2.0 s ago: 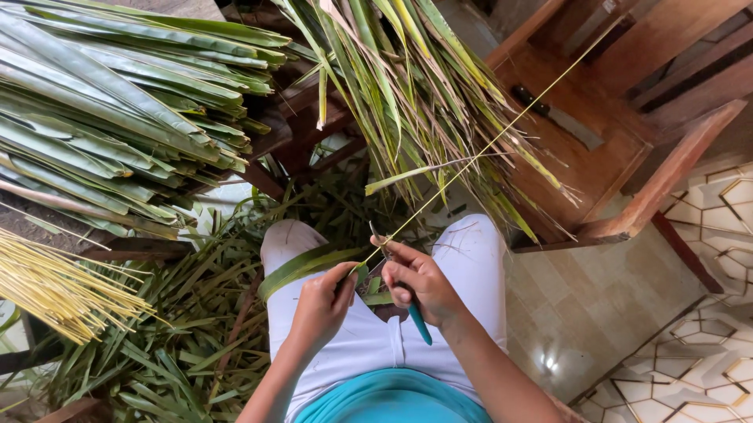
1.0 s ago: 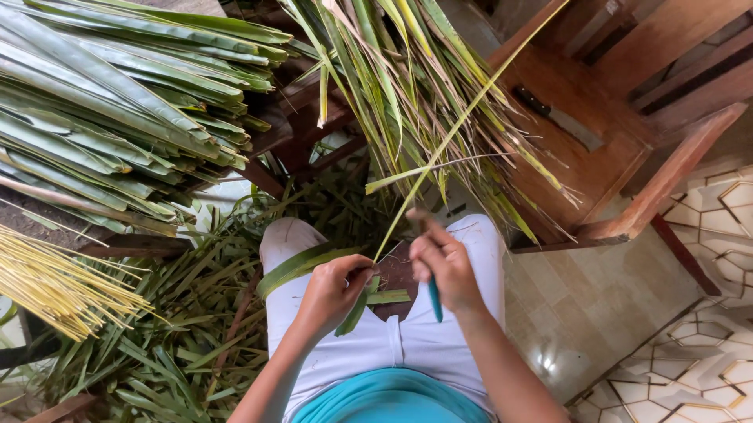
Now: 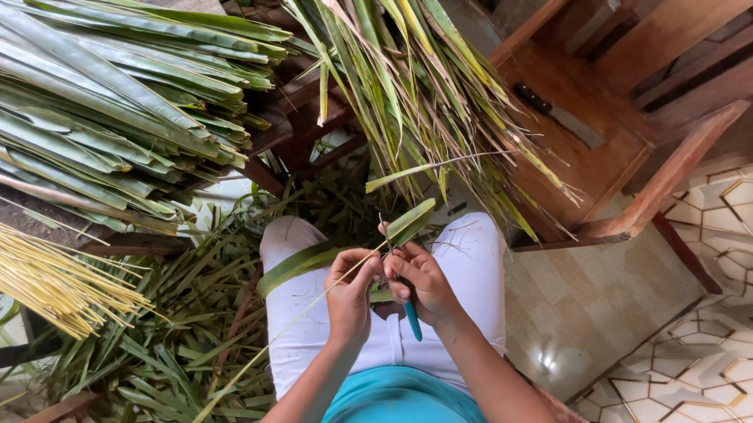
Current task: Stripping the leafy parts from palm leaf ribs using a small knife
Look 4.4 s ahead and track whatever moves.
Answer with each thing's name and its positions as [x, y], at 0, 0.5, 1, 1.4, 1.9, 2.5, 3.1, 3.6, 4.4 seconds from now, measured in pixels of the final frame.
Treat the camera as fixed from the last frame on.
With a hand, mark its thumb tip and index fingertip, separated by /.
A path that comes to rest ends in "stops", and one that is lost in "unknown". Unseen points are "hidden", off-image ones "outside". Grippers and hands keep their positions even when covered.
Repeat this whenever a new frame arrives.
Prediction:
small teal-handled knife: [401, 282] [409, 279] [407, 269] [408, 265] [437, 244] [414, 262] [392, 279] [430, 252] [402, 281]
palm leaf rib with green remnant: [324, 294] [348, 261] [365, 269] [366, 280] [355, 283] [365, 282] [360, 267] [353, 272] [358, 268]
left hand: [378, 261]/[371, 257] [379, 259]/[374, 230] [382, 258]/[387, 257] [367, 285]/[373, 283] [357, 286]/[366, 285] [364, 284]/[374, 291] [360, 257]/[367, 261] [356, 275]/[361, 276] [358, 268]/[364, 272]
right hand: [392, 257]/[383, 240] [399, 250]/[391, 253] [396, 260]/[403, 218] [393, 262]/[409, 202] [426, 233]/[425, 198] [406, 251]/[392, 225] [378, 271]/[368, 237] [418, 226]/[409, 200] [386, 269]/[374, 234]

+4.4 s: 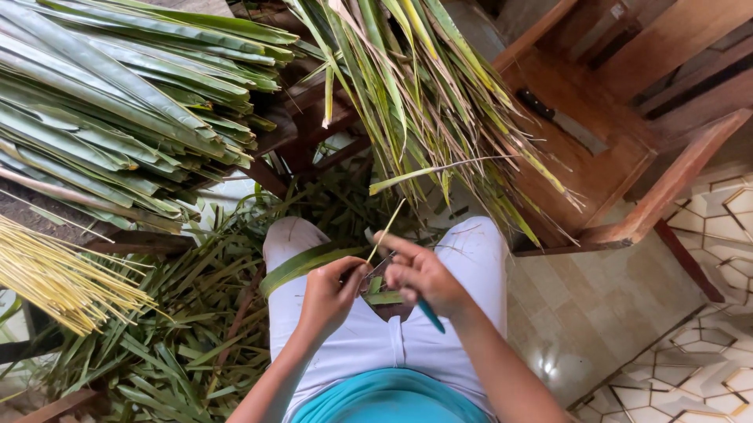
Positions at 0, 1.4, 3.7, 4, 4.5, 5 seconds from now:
small teal-handled knife: [406, 282] [434, 258] [393, 265] [395, 274] [395, 279] [402, 285]
palm leaf rib with green remnant: [362, 268] [216, 273] hidden hidden hidden hidden
left hand: [363, 268]/[369, 272] [216, 278]/[217, 273] outside [24, 370]/[38, 365] [181, 207]/[178, 212] [178, 220]/[186, 215]
right hand: [391, 269]/[379, 234] [424, 236]/[412, 212] [384, 252]/[369, 234] [385, 254]/[369, 236] [384, 259]/[369, 242] [392, 265]/[377, 249]

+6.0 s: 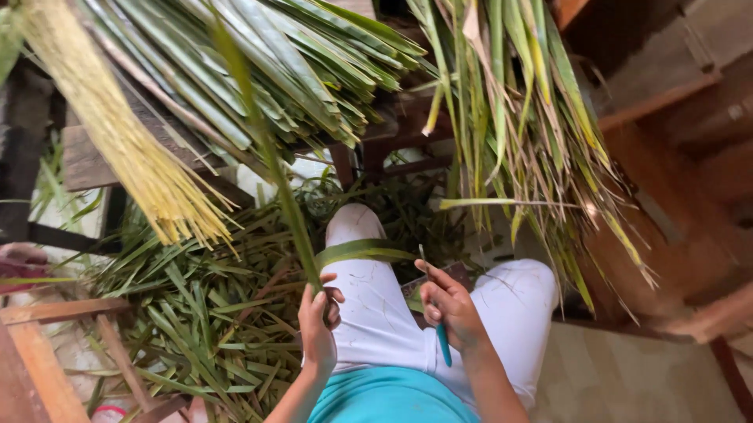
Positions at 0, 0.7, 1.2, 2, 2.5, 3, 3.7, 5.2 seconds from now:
small teal-handled knife: [435, 308] [435, 316] [448, 311] [448, 313] [457, 307] [466, 288] [473, 286] [473, 282]
long green palm leaf with rib: [273, 165] [513, 197] [545, 198] [504, 185] [497, 196] [489, 217] [467, 236] [422, 265]
left hand: [324, 299]/[333, 274] [416, 298]/[424, 301] [427, 290]/[430, 301] [413, 286]/[414, 299] [412, 296]/[412, 308] [391, 312]/[387, 326] [400, 294]/[402, 298] [391, 283]/[404, 280]
right hand: [427, 287]/[418, 262] [422, 311]/[424, 265] [440, 306]/[434, 267] [432, 296]/[426, 264] [454, 277]/[447, 265] [465, 266]/[459, 250] [474, 258]/[471, 241] [478, 246]/[475, 225]

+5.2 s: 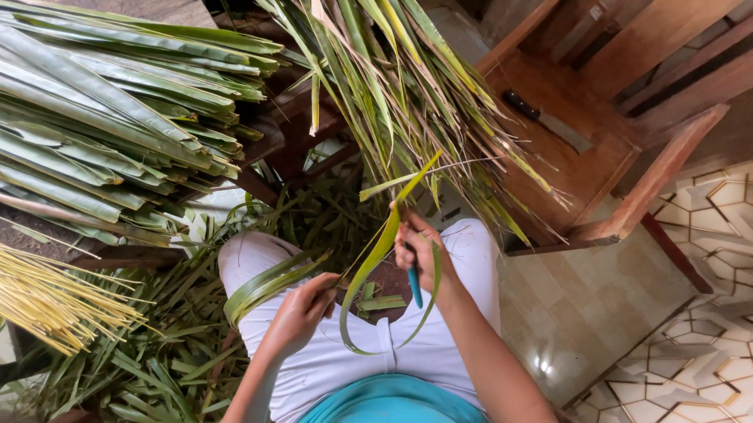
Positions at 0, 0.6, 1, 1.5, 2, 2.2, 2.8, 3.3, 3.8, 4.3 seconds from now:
small teal-handled knife: [409, 258] [424, 216] [412, 242] [383, 286] [413, 253] [421, 243] [437, 242] [405, 270] [406, 275] [386, 291]
long green palm leaf with rib: [355, 263] [291, 260] [330, 250] [351, 255] [358, 274] [354, 281] [339, 266] [363, 264] [355, 259] [372, 244]
left hand: [332, 294]/[344, 285] [266, 308]/[278, 299] [321, 271]/[332, 268] [355, 269]/[355, 238] [344, 306]/[355, 290] [333, 322]/[344, 306] [320, 306]/[333, 296] [352, 288]/[365, 296] [345, 278]/[356, 276] [357, 272]/[368, 278]
right hand: [401, 223]/[392, 204] [408, 189]/[417, 151] [399, 229]/[402, 198] [369, 271]/[362, 241] [404, 229]/[396, 203] [416, 215]/[408, 192] [423, 216]/[421, 188] [394, 256]/[381, 228] [393, 258]/[385, 219] [375, 280]/[365, 250]

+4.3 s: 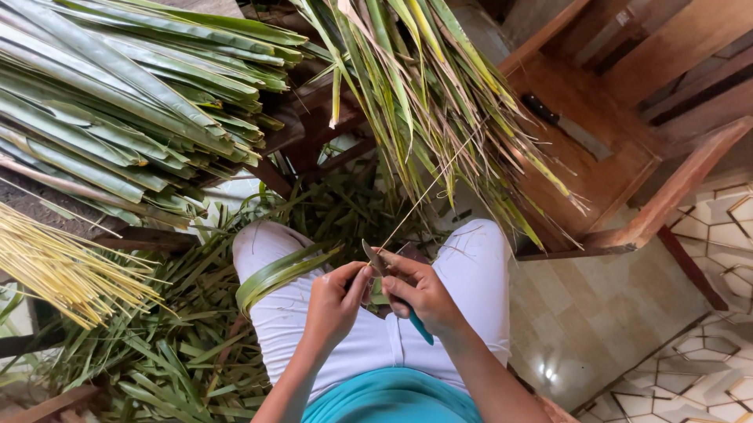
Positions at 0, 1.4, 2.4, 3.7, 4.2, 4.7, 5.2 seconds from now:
small teal-handled knife: [398, 291] [446, 267] [417, 285] [421, 278] [463, 257] [422, 275] [440, 263]
long green palm leaf with rib: [386, 243] [373, 281] [375, 264] [360, 288] [346, 301] [348, 287] [335, 298]
left hand: [369, 270]/[380, 278] [360, 300]/[371, 314] [360, 285]/[366, 274] [337, 309]/[345, 335] [313, 331]/[321, 355] [323, 316]/[328, 309] [310, 323]/[314, 303]
right hand: [386, 279]/[377, 249] [436, 247]/[424, 222] [404, 265]/[390, 234] [410, 265]/[396, 241] [457, 234]/[447, 210] [411, 262]/[401, 226] [431, 248]/[421, 220]

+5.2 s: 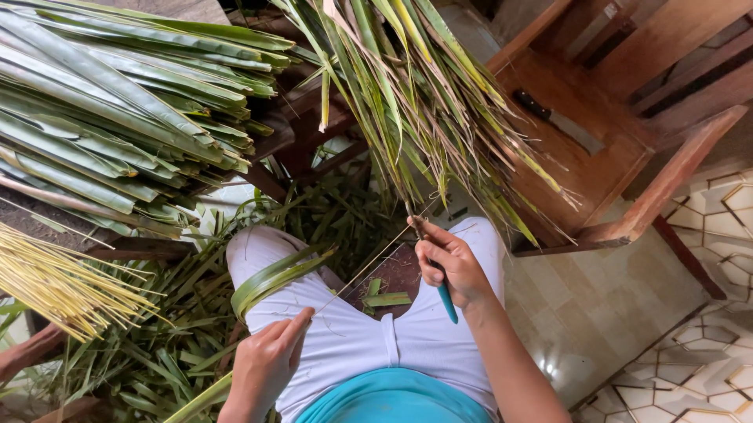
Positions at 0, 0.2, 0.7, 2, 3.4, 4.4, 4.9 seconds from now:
small teal-handled knife: [432, 262] [445, 259] [401, 286] [399, 288] [415, 277] [398, 292] [374, 291]
long green palm leaf with rib: [329, 301] [323, 302] [326, 290] [344, 292] [377, 256] [377, 252] [357, 241]
left hand: [305, 326]/[309, 306] [296, 328]/[301, 309] [312, 303]/[314, 284] [316, 322]/[322, 348] [356, 295]/[363, 273] [367, 274]/[370, 263] [339, 283]/[340, 275]
right hand: [422, 247]/[412, 220] [436, 236]/[427, 210] [387, 273]/[377, 235] [387, 277]/[371, 252] [405, 256]/[395, 225] [386, 278]/[376, 249] [358, 282]/[344, 254]

